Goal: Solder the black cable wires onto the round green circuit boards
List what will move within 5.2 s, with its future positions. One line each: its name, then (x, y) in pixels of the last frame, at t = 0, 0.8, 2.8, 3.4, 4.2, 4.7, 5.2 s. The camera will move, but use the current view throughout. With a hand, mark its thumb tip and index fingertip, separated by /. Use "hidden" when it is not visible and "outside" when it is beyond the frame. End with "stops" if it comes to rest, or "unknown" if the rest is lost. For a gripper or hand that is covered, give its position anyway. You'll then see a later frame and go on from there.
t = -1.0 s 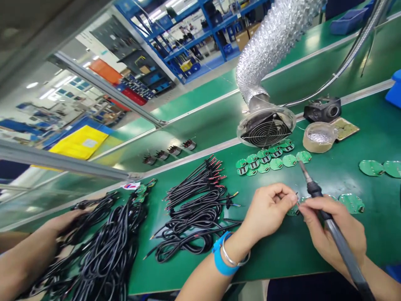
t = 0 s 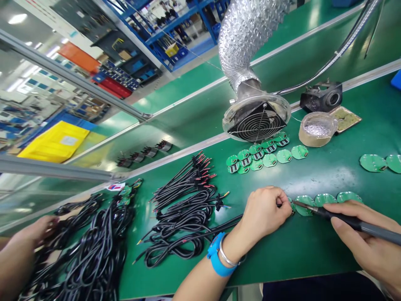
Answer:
soldering iron: (348, 222) (352, 223) hidden hidden (374, 224) (375, 225) (377, 227)
short black cable: hidden hidden (210, 189) (249, 216) (262, 207) stops
left hand: (284, 205)/(287, 210) (284, 204)/(286, 209) (258, 189)/(255, 172) (284, 202)/(287, 204) (302, 204)/(304, 205) stops
right hand: (332, 217)/(325, 208) (345, 220)/(337, 210) unknown

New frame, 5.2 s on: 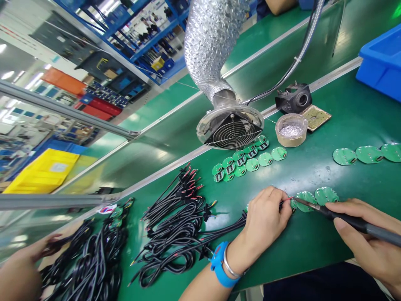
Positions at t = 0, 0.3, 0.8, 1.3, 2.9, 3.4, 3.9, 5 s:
soldering iron: (346, 220) (355, 219) (349, 223) (350, 223) (348, 225) (352, 221) (357, 216) hidden
short black cable: (249, 212) (249, 211) (249, 211) (249, 211) (248, 218) (252, 216) (252, 215) (241, 221)
right hand: (336, 216)/(327, 207) (345, 215)/(338, 207) (336, 218)/(327, 209) (338, 218)/(329, 209) (341, 217)/(330, 214) unknown

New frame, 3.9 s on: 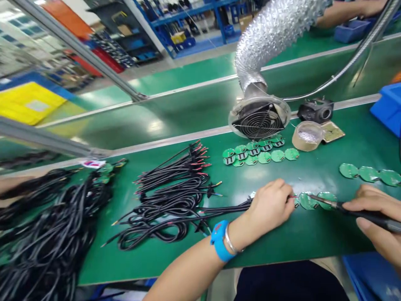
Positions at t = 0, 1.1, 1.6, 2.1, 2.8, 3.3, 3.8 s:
soldering iron: (360, 215) hidden hidden hidden (356, 205) (368, 203) (350, 223)
short black cable: hidden hidden (164, 167) (194, 164) (273, 204) (261, 196) (259, 198)
left hand: (290, 198)/(290, 198) (292, 203)/(288, 194) (187, 141)/(188, 141) (223, 149)/(232, 150) (329, 195)/(317, 197) (293, 180)/(290, 186) (292, 186)/(292, 191)

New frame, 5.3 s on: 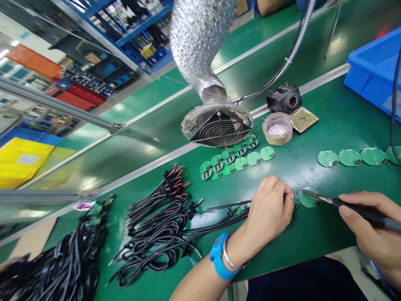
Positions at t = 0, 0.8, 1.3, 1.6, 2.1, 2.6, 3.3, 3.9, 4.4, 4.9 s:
soldering iron: (357, 210) (350, 213) (350, 211) (349, 212) (357, 215) (354, 216) (354, 216) (349, 207) hidden hidden
short black cable: hidden hidden hidden hidden hidden hidden hidden hidden (164, 194) (205, 199)
left hand: (289, 195)/(290, 198) (289, 196)/(289, 198) (289, 195)/(290, 198) (289, 195)/(290, 198) (290, 196)/(291, 198) (293, 198)/(294, 202) (292, 199)/(293, 203) (293, 200)/(293, 204) (210, 176)/(214, 169) (245, 187)/(248, 186)
right hand: (340, 204)/(342, 200) (333, 205)/(332, 204) (331, 203)/(330, 201) (331, 204)/(330, 202) (343, 209)/(341, 204) (335, 209)/(333, 204) (335, 209)/(332, 205) (342, 205)/(344, 197) unknown

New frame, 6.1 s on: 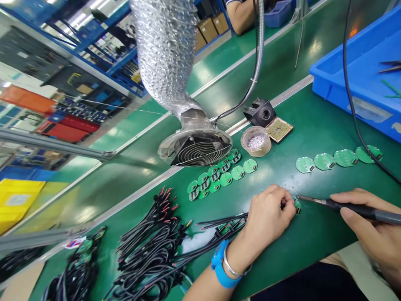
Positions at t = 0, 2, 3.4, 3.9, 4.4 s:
soldering iron: (354, 210) (362, 210) hidden (294, 154) (306, 201)
short black cable: (194, 254) (194, 254) (194, 254) (194, 254) (183, 268)
short black cable: (209, 242) (209, 242) (209, 242) (209, 242) (193, 259)
left hand: (288, 203)/(291, 208) (288, 202)/(290, 207) (292, 202)/(292, 203) (293, 201)/(291, 202) (265, 238)/(259, 205)
right hand: (339, 206)/(333, 200) (345, 207)/(343, 200) unknown

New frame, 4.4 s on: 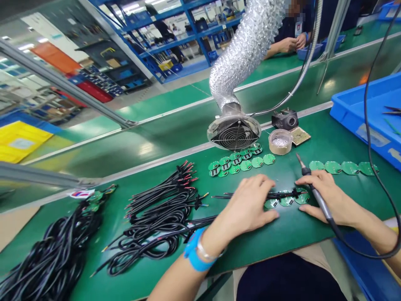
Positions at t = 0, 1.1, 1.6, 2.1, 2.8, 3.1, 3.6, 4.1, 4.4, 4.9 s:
soldering iron: (315, 191) (316, 188) hidden hidden (268, 215) (266, 214) (257, 225) (271, 218) (272, 215) (273, 225)
strip of round green circuit boards: (271, 201) (287, 199) (267, 207) (267, 205) (265, 202) (265, 202) (265, 202) (269, 202) (265, 199) (265, 199)
short black cable: (204, 223) (222, 190) (217, 193) stops
short black cable: (213, 218) (235, 181) (231, 187) stops
short black cable: (247, 196) (256, 174) (257, 182) stops
short black cable: (263, 195) (269, 177) (274, 181) stops
long coiled black cable: (144, 253) (144, 253) (150, 246) (115, 267) (140, 260) (139, 259) (147, 257) (148, 254) (151, 254) (152, 257)
left hand: (276, 213)/(275, 187) (289, 192)/(291, 184) (184, 240)/(195, 225) (138, 224)/(141, 204) (245, 226)/(239, 220) (242, 218)/(238, 219) (233, 208)/(232, 210) (234, 220)/(238, 224) (238, 212)/(241, 215) (238, 211)/(240, 215)

